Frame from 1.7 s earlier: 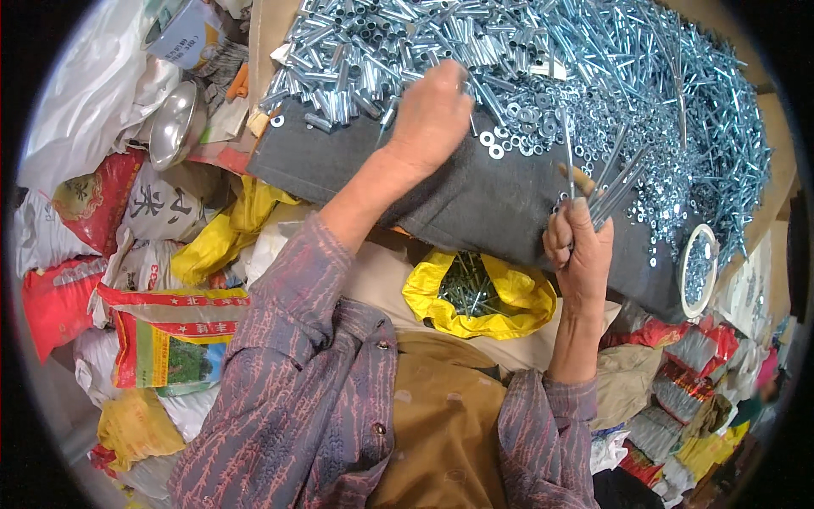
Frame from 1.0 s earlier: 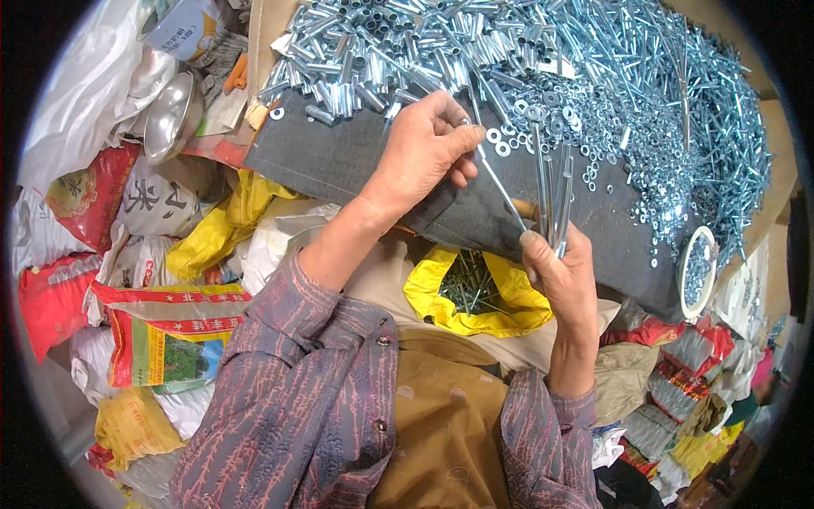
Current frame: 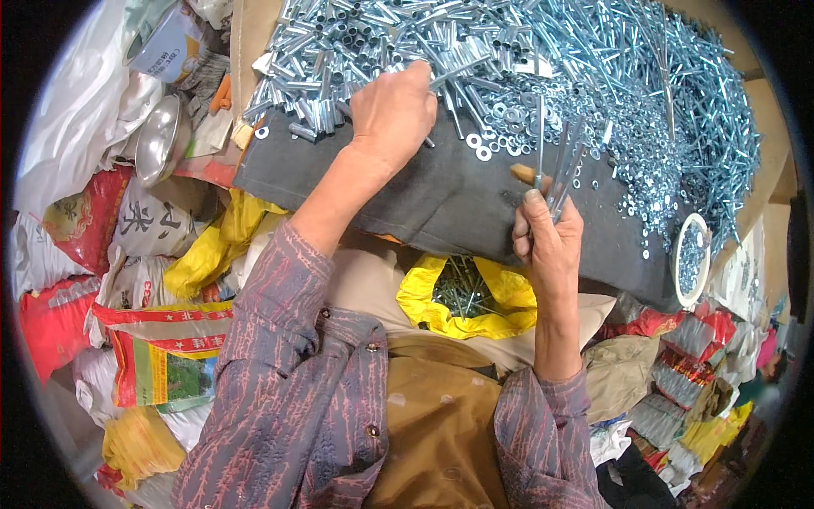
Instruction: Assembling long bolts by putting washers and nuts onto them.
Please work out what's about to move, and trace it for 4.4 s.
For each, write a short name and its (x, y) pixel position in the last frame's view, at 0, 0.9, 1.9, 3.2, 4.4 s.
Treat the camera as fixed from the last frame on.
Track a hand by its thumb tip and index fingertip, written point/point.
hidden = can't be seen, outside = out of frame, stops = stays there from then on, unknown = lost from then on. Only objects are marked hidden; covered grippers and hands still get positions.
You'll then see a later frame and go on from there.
bunch of long steel bolts: (557, 176) (526, 184) (531, 172) (528, 154) (525, 169)
left hand: (437, 98)/(417, 82) (472, 145)/(469, 144) (442, 105)/(444, 91) (407, 125)/(409, 139) (460, 155)/(455, 164)
right hand: (531, 193)/(522, 174) (507, 206)/(499, 193) (514, 193)/(511, 161) (508, 166)/(492, 162) (492, 172)/(478, 155)

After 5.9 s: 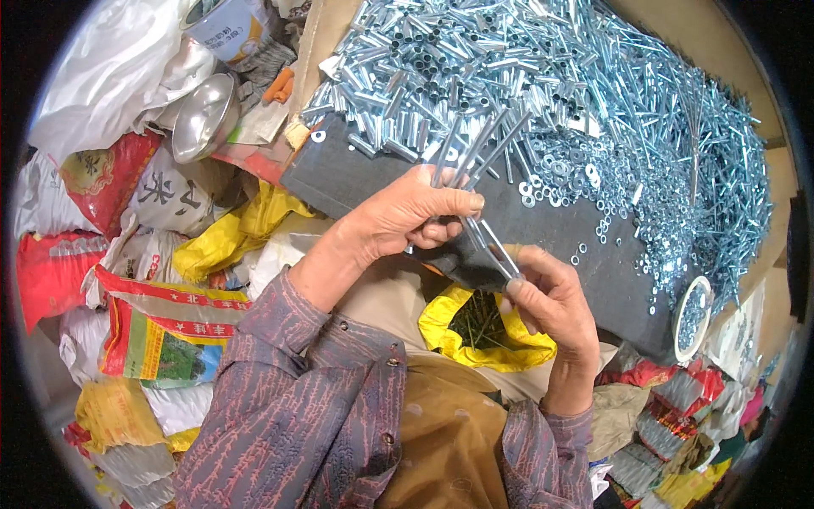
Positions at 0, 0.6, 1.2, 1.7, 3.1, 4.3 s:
bunch of long steel bolts: (468, 185) (451, 209) (428, 133) (450, 152) (499, 236) (500, 249)
long steel bolt with sleeve: hidden hidden hidden hidden (524, 237) (533, 260)
left hand: (475, 200)/(472, 206) (476, 192)/(483, 208) (436, 169)/(428, 161) (463, 197)/(459, 184) (511, 266)/(521, 249) (512, 288)/(511, 275)
right hand: (513, 277)/(498, 252) (557, 210)/(551, 198) (524, 230)/(516, 209) (517, 248)/(509, 222) (567, 237)/(561, 223) (604, 235)/(607, 232)

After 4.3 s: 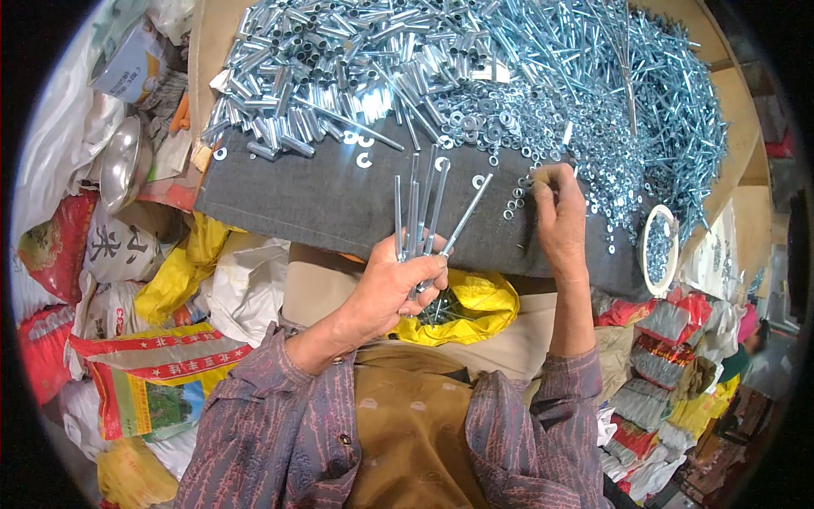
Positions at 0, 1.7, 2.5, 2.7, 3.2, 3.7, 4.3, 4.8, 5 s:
bunch of long steel bolts: (421, 223) (450, 240) (451, 251) (455, 249) (438, 238) (434, 237) (445, 232) (459, 275) (420, 235)
long steel bolt with sleeve: (460, 227) (496, 257) (492, 276) (501, 272) (510, 267) (504, 275) (514, 272) (509, 267) (467, 298)
small steel nut: hidden hidden (535, 251) (486, 280) (501, 268) (497, 274) (504, 275) hidden hidden
left hand: (442, 260)/(441, 247) (465, 285)/(464, 271) (456, 297)/(458, 284) (464, 295)/(464, 284) (456, 281)/(453, 272) (450, 284)/(451, 277) (456, 281)/(456, 275) (452, 293)/(446, 277) (438, 273)/(440, 270)
right hand: (538, 184)/(541, 179) (596, 210)/(599, 206) (536, 254)/(543, 246) (497, 279)/(495, 265) (503, 264)/(502, 258) (522, 271)/(508, 250) (560, 246)/(532, 221) (497, 262)/(483, 266) (504, 268)/(497, 251)

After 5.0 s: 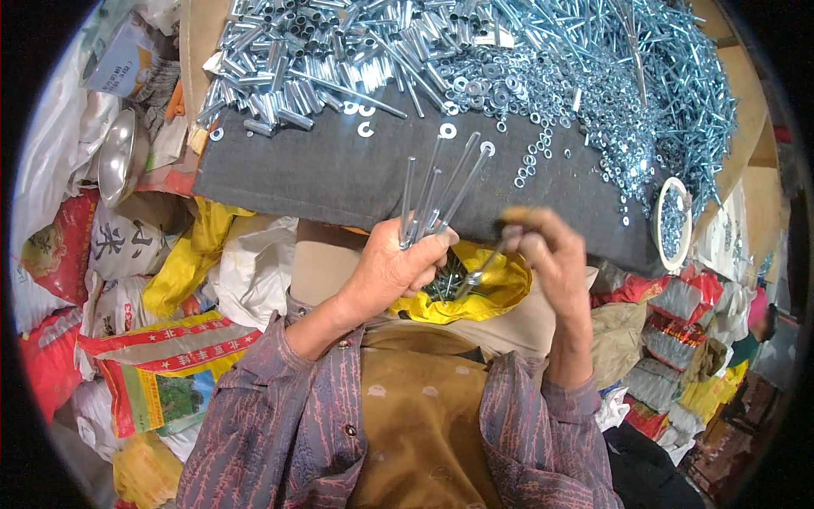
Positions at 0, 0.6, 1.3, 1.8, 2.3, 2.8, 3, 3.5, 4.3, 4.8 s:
bunch of long steel bolts: (430, 204) (421, 196) (426, 207) (441, 219) (446, 211) (459, 217) (451, 219) (451, 208) (445, 197) (450, 200)
long steel bolt with sleeve: (463, 193) (463, 192) (472, 207) (492, 234) (499, 232) (504, 241) (497, 246) (527, 242) (519, 221) (523, 227)
long steel bolt with sleeve: hidden hidden hidden hidden hidden hidden hidden (486, 204) (473, 189) (478, 190)
small steel nut: hidden hidden hidden hidden hidden (547, 212) (541, 223) (528, 224) (509, 225) (506, 235)
left hand: (450, 243)/(452, 240) (441, 223)/(444, 226) (447, 237)/(442, 232) (458, 253)/(453, 249) (465, 253)/(460, 250) (473, 258)/(466, 255) (464, 262)/(458, 261) (469, 251)/(470, 254) (466, 242)/(464, 244) (468, 247)/(466, 247)
right hand: (519, 238)/(511, 220) (550, 163)/(552, 156) (518, 169)/(522, 165) (549, 202)/(535, 196) (610, 171)/(612, 163) (549, 213)/(552, 212) (546, 224)/(552, 218) (560, 239)/(562, 226) (561, 197)/(537, 177) (568, 199)/(529, 184)

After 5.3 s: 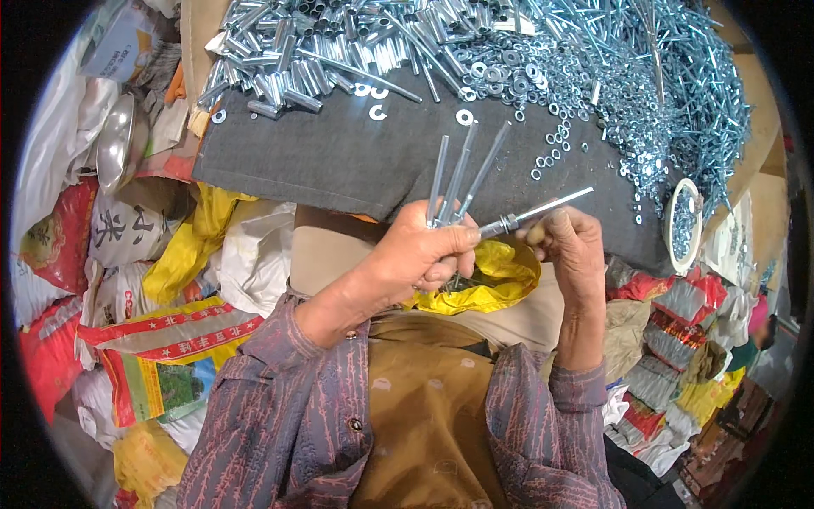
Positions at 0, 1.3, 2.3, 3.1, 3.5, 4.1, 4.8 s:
bunch of long steel bolts: (457, 182) (414, 177) (445, 199) (460, 205) (465, 205) (466, 207) (467, 195)
long steel bolt with sleeve: (481, 176) (455, 154) (496, 205) (516, 221) (514, 222) (512, 233) (543, 221)
left hand: (473, 233)/(471, 235) (439, 209)/(451, 200) (465, 232)/(466, 234) (483, 247)/(478, 248) (481, 246)/(477, 247) (477, 253)/(473, 253) (488, 241)/(487, 240)
right hand: (542, 214)/(526, 220) (478, 116)/(485, 108) (538, 173)/(534, 166) (621, 170)/(630, 168) (622, 165)/(630, 170) (552, 217)/(546, 202) (563, 213)/(554, 187)

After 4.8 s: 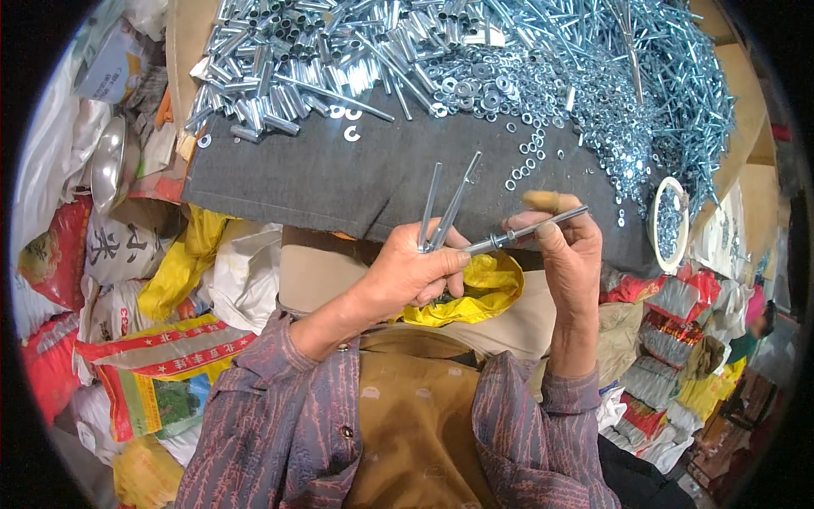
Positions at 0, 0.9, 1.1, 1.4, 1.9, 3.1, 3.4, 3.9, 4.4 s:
bunch of long steel bolts: (443, 211) (433, 203) (459, 248) (425, 222) (435, 235) (461, 217) (460, 219) (471, 228) (473, 224)
long steel bolt with sleeve: (519, 233) (513, 223) (514, 223) (502, 250) hidden hidden hidden hidden hidden
long steel bolt with sleeve: hidden hidden hidden hidden (445, 231) (477, 226) (475, 228) (487, 241) (489, 241)
left hand: (465, 255)/(464, 254) (460, 250)/(457, 249) (465, 263)/(456, 255) (446, 269)/(438, 263) (446, 248)/(474, 233) (456, 247)/(461, 253) (460, 248)/(459, 254) (471, 260)/(467, 262) (473, 261)/(463, 260)
right hand: (537, 224)/(530, 199) (530, 238)/(513, 221) (498, 234)/(492, 230) (499, 250)/(489, 238) (490, 119)/(493, 104) (539, 179)/(541, 168) (559, 185)/(559, 181) (545, 192)/(551, 188) (532, 207)/(529, 204)

